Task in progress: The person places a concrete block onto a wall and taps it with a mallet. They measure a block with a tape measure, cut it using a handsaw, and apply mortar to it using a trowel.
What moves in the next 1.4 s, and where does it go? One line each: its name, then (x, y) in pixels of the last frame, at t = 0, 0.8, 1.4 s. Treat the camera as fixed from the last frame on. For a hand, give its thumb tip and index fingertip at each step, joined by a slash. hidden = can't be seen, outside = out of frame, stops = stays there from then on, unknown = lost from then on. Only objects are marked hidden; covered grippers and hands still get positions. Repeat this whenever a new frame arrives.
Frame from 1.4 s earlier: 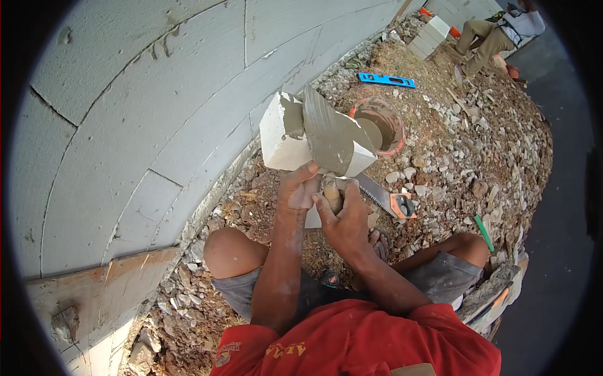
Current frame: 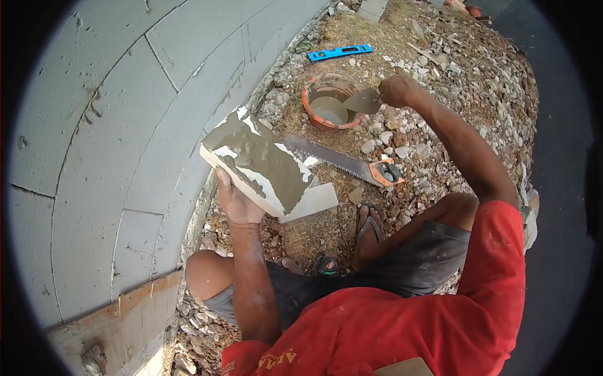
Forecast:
white concrete block coated with mortar: (256, 162) (262, 143) (250, 150)
steel trowel with wooden handle: (371, 99) (344, 99) (367, 110)
left hand: (216, 169)/(236, 144) (218, 152)/(239, 127) (210, 155)/(232, 132)
right hand: (380, 99)/(386, 93) (343, 96)/(345, 88) (357, 104)/(362, 109)

